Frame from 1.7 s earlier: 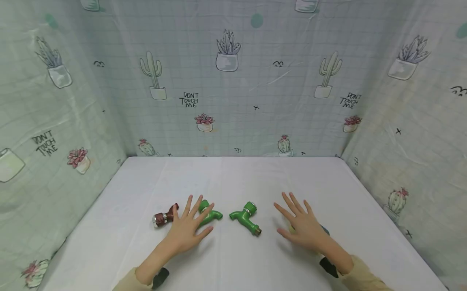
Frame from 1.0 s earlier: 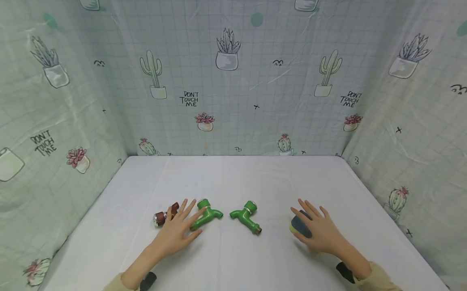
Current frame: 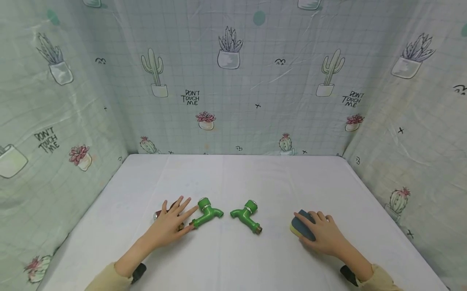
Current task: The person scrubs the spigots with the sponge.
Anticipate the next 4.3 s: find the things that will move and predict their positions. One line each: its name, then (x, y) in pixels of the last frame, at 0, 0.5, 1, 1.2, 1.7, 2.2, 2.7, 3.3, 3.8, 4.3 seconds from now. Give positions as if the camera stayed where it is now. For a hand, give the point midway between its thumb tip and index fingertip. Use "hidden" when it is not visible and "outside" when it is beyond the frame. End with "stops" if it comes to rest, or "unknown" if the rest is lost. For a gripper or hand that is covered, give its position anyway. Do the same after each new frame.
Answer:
green spigot: (207, 213) (207, 213) (207, 213) (207, 213) (207, 213) (208, 214) (213, 208) (224, 202) (233, 204) (236, 214)
blue and yellow sponge: (303, 224) (303, 224) (303, 226) (303, 226) (301, 227) (302, 227) (298, 225) (278, 217) (258, 211) (257, 210)
left hand: (194, 217) (196, 219) (204, 220) (206, 219) (205, 220) (205, 219) (211, 213) (221, 202) (231, 204) (235, 212)
right hand: (296, 226) (296, 226) (296, 228) (296, 229) (294, 230) (294, 230) (291, 227) (270, 218) (252, 214) (250, 214)

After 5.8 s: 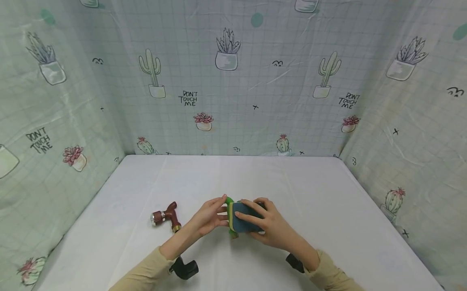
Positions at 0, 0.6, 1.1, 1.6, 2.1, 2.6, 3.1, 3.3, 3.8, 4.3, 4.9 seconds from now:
green spigot: (230, 215) (234, 215) (237, 212) (231, 211) (229, 208) (235, 216) (233, 220) (234, 222) (231, 216) (236, 210) (239, 203)
blue and yellow sponge: (246, 217) (252, 210) (259, 199) (252, 206) (262, 205) (252, 209) (248, 209) (248, 210) (250, 209) (259, 205) (267, 200)
left hand: (229, 199) (229, 198) (227, 197) (222, 196) (219, 196) (231, 202) (231, 200) (231, 200) (232, 202) (231, 201) (231, 204)
right hand: (241, 225) (246, 217) (254, 206) (246, 215) (255, 214) (246, 218) (243, 217) (242, 218) (243, 217) (253, 213) (261, 205)

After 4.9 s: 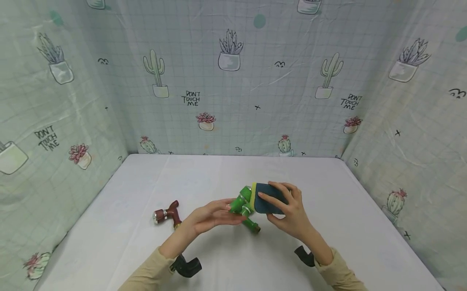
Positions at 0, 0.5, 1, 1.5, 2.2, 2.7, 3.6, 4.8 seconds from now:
blue and yellow sponge: (268, 199) (268, 202) (258, 208) (250, 219) (253, 206) (259, 204) (259, 208) (260, 210)
left hand: (232, 203) (226, 195) (228, 198) (235, 199) (238, 202) (239, 207) (238, 214) (232, 201)
right hand: (261, 204) (261, 209) (251, 218) (247, 226) (247, 212) (253, 211) (254, 211) (256, 220)

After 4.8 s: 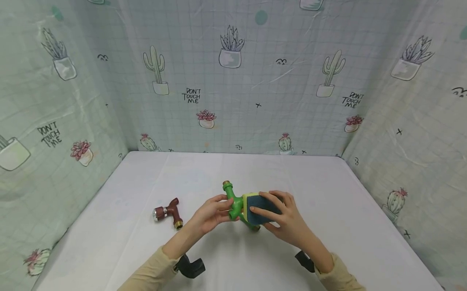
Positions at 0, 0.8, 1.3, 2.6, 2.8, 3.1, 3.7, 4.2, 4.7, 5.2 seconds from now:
green spigot: (236, 203) (238, 208) (236, 206) (242, 206) (242, 211) (244, 212) (238, 204) stops
blue and yellow sponge: (260, 209) (260, 201) (260, 204) (266, 203) (264, 204) (265, 202) (265, 202) (266, 201) (268, 202) (267, 207)
left hand: (232, 199) (238, 209) (234, 204) (239, 203) (242, 210) (243, 217) (237, 201) (237, 197) (235, 198) (234, 200)
right hand: (255, 218) (253, 207) (254, 211) (261, 211) stops

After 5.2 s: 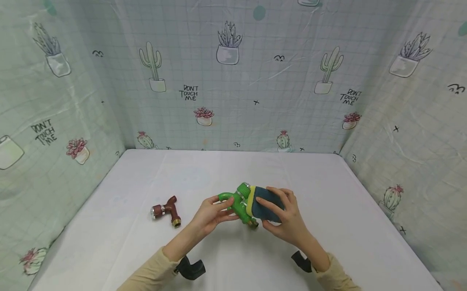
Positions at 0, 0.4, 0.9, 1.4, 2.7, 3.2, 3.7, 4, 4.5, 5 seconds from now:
green spigot: (238, 202) (236, 198) (236, 204) (233, 208) (235, 213) (232, 205) (237, 208) (240, 213) (239, 220) (243, 216)
blue and yellow sponge: (265, 205) (258, 210) (259, 205) (257, 210) (260, 207) (261, 207) (264, 204) (263, 203) (262, 207) (265, 207)
left hand: (232, 198) (231, 200) (236, 204) (233, 199) (237, 209) (230, 198) (234, 202) (238, 207) (244, 216) (243, 217)
right hand: (258, 210) (251, 213) (251, 211) (250, 217) (253, 211) (255, 216) (262, 216) (259, 215) (257, 216) (261, 216)

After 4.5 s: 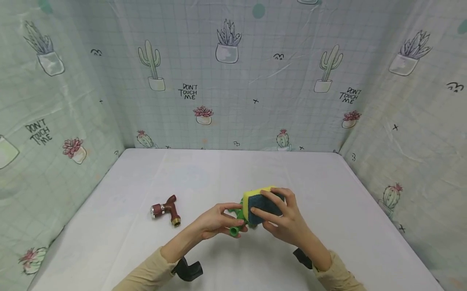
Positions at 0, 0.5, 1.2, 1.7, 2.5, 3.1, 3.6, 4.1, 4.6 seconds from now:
green spigot: (239, 219) (242, 215) (244, 220) (241, 216) (233, 202) (237, 206) (238, 208) (235, 200) (233, 201)
blue and yellow sponge: (261, 206) (264, 206) (264, 196) (263, 205) (265, 204) (260, 207) (260, 204) (267, 202) (265, 202)
left hand: (243, 215) (242, 216) (243, 222) (243, 209) (230, 194) (237, 206) (238, 210) (235, 202) (230, 198)
right hand: (256, 215) (260, 215) (260, 203) (258, 215) (256, 213) (254, 211) (253, 208) (262, 205) (261, 210)

